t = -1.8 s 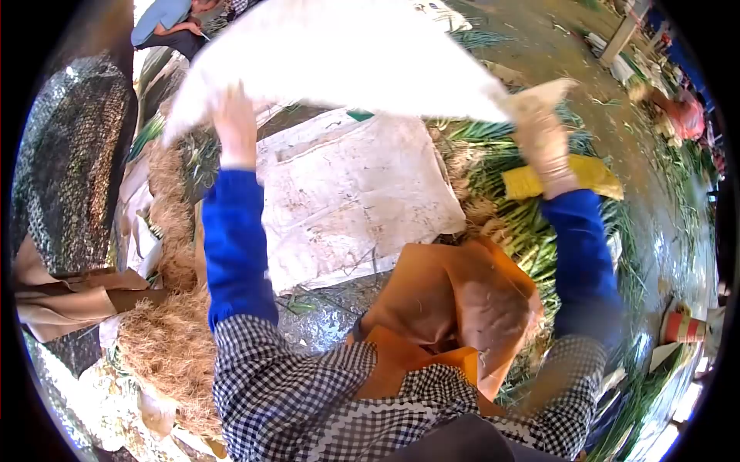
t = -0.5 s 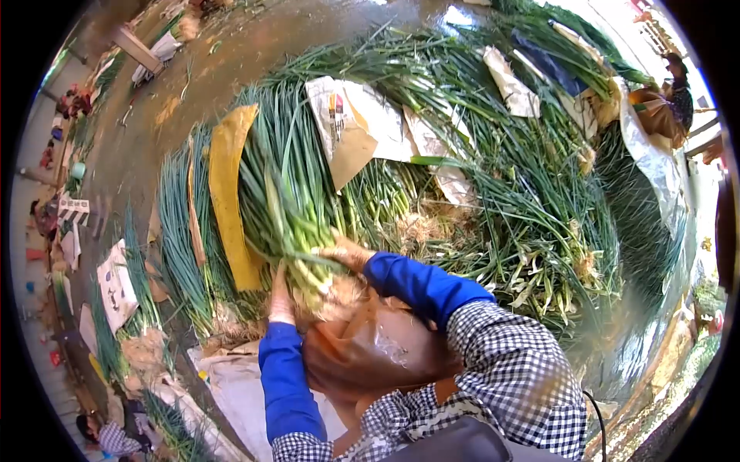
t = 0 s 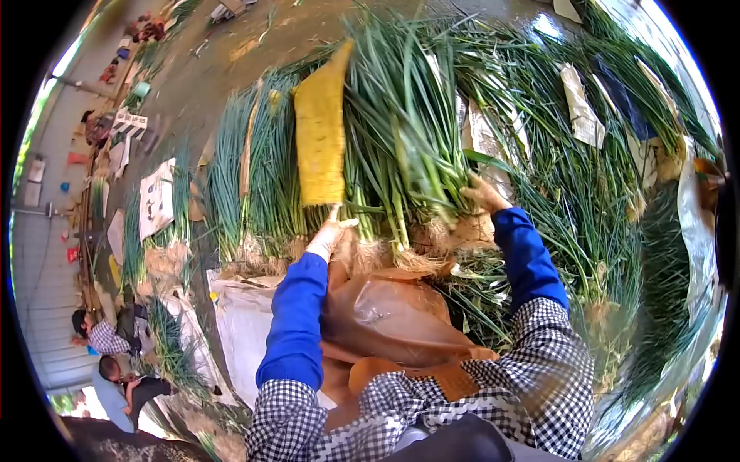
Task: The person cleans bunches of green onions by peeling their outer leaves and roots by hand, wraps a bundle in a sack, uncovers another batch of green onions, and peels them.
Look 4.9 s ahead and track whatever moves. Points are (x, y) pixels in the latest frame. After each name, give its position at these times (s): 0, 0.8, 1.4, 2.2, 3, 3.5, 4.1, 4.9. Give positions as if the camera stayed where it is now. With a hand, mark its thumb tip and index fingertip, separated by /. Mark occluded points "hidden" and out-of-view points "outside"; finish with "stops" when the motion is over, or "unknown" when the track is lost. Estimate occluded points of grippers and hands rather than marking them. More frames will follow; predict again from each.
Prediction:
large bundle of green onions: (410, 144) (457, 153) stops
small bunch of green onions: hidden (479, 181) (481, 220) (456, 219) (444, 222) (451, 219) (386, 199) (403, 206)
left hand: (358, 221)/(340, 202) (464, 263)/(453, 243) (489, 272)/(491, 265) (460, 284)/(457, 274) (445, 271)/(448, 266) (454, 278)/(463, 280) (416, 262)/(418, 255) (458, 278)/(452, 272)
right hand: (460, 191)/(461, 169) (486, 231)/(484, 230) (483, 377)/(478, 371) (468, 248)/(463, 251) (477, 281)/(467, 278) (506, 266)/(503, 262) (510, 212)/(515, 214) (523, 269)/(527, 270)

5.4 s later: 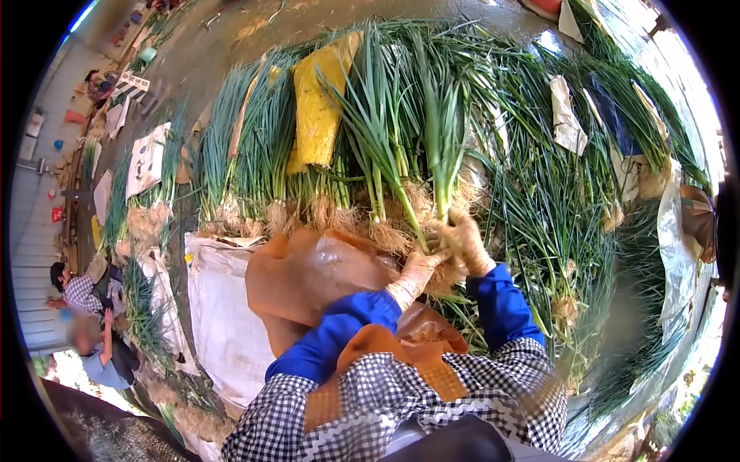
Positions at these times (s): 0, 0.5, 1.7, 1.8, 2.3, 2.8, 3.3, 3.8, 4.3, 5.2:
small bunch of green onions: (416, 185) (399, 192) (395, 188) (395, 186) (397, 187) (402, 191) stops
left hand: (445, 250)/(438, 237) (425, 253)/(422, 251) (418, 248)/(416, 240) (418, 248)/(415, 241) (411, 242)/(412, 239) (429, 261)/(427, 256) (422, 256)/(420, 249) (405, 252)/(418, 251) (426, 270)/(422, 264) (404, 257)/(411, 259)
right hand: (438, 218)/(437, 217) (407, 210)/(411, 213) (441, 228)/(440, 230) (420, 218)/(417, 221) (494, 256)/(502, 259) (427, 223)/(429, 228) (451, 251)/(457, 262) (527, 267)/(529, 266) (429, 220)/(421, 221) (409, 230)/(402, 225)

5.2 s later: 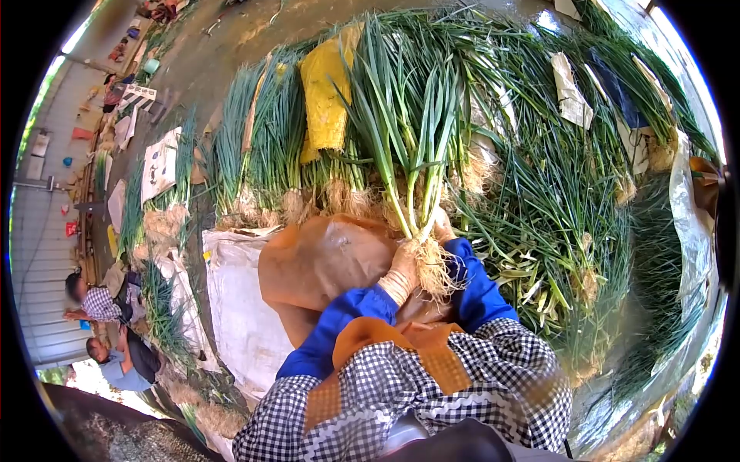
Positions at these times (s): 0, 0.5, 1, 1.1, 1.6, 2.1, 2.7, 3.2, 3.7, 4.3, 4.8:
small bunch of green onions: (409, 171) (412, 175) (413, 177) (412, 177) (412, 175) (415, 172) (416, 173) (418, 174) (423, 178) stops
left hand: (420, 232)/(427, 234) (428, 232)/(431, 227) (436, 243)/(430, 226) (438, 243)/(428, 226) (436, 244)/(422, 228) (429, 241)/(419, 227) (428, 238)/(421, 228) (432, 229)/(437, 230) (437, 245)/(439, 240) (443, 250)/(447, 244) (453, 258)/(446, 253)
right hand: (422, 206)/(416, 202) (463, 215)/(454, 216) (464, 216)/(461, 226) (437, 216)/(436, 222) (441, 216)/(441, 228) (435, 227)/(429, 217) (425, 219)/(425, 225) (460, 224)/(448, 228) (436, 220)/(430, 220) (454, 233)/(443, 230) (452, 190)/(461, 197)

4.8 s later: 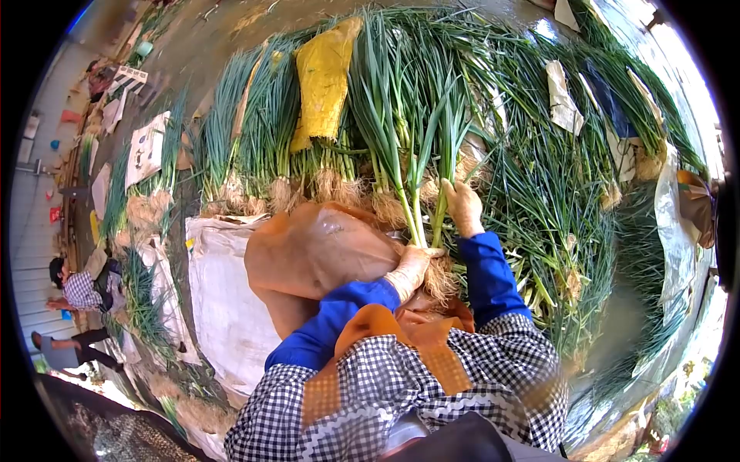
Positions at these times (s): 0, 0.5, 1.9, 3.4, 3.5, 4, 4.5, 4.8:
small bunch of green onions: (415, 176) (412, 177) (411, 179) (412, 175) (410, 168) (415, 174) (424, 169) (377, 143)
left hand: (443, 251)/(436, 246) (433, 248)/(433, 233) (424, 239)/(433, 238) (437, 244)/(439, 240) (436, 242)/(436, 238) (437, 239)/(440, 238) (452, 228)/(461, 222) (390, 182)/(398, 168)
right hand: (444, 184)/(452, 192) (522, 244)/(536, 244) (464, 211)/(438, 221) (446, 197)/(451, 182) (425, 180)/(429, 172) (575, 194)/(584, 189) (467, 273)/(460, 278) (519, 270)/(526, 260)

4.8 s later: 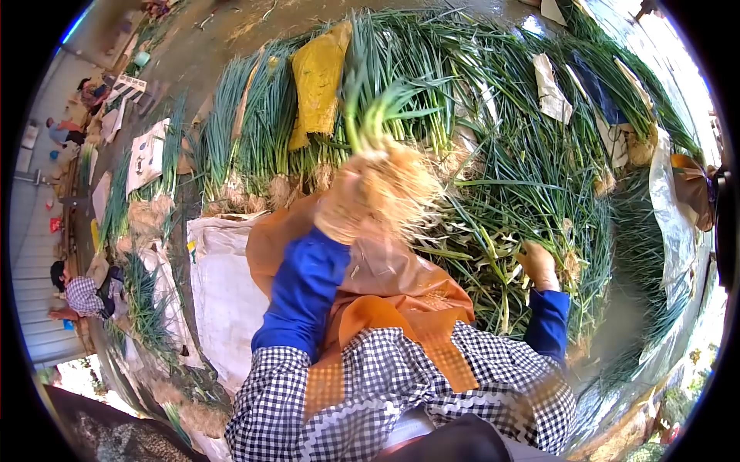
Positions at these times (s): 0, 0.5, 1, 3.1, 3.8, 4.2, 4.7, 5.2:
small bunch of green onions: (370, 125) (244, 90) (346, 174) (347, 184) (353, 183) (372, 188) (362, 186) (364, 187)
left hand: (384, 160)/(391, 147) (263, 112)/(269, 97) (421, 212)/(416, 210) (411, 214)/(406, 210) (405, 208)/(405, 204) (438, 229)/(439, 220) (399, 213)/(409, 213) (403, 218)/(412, 213)
right hand: (516, 253)/(523, 243) (392, 141)/(408, 142) (412, 191)/(406, 185) (505, 183)/(502, 185) (414, 193)/(415, 196) (489, 181)/(480, 190) (519, 227)/(524, 229) (430, 179)/(422, 190)

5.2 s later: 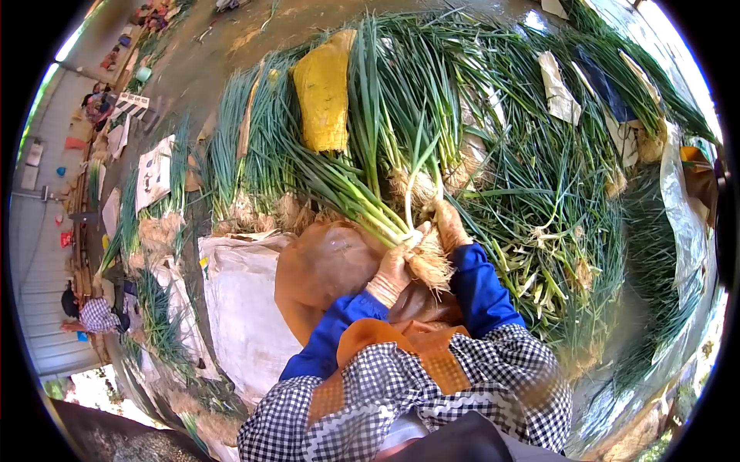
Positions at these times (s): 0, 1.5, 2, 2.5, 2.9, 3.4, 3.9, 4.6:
small bunch of green onions: (370, 208) (377, 223) (374, 216) (348, 208) (216, 195) (401, 213) (384, 212) (386, 213)
left hand: (411, 238)/(420, 232) (436, 263)/(435, 256) (431, 255)/(432, 248) (369, 245)/(378, 227) (264, 234)/(254, 201) (451, 251)/(452, 246) (441, 251)/(440, 245) (430, 249)/(431, 245)
right hand: (437, 196)/(429, 208) (460, 231)/(449, 243) (474, 242)/(480, 228) (471, 207)/(472, 208) (457, 170)/(460, 174) (463, 242)/(460, 239) (491, 241)/(487, 250) (462, 221)/(458, 234)

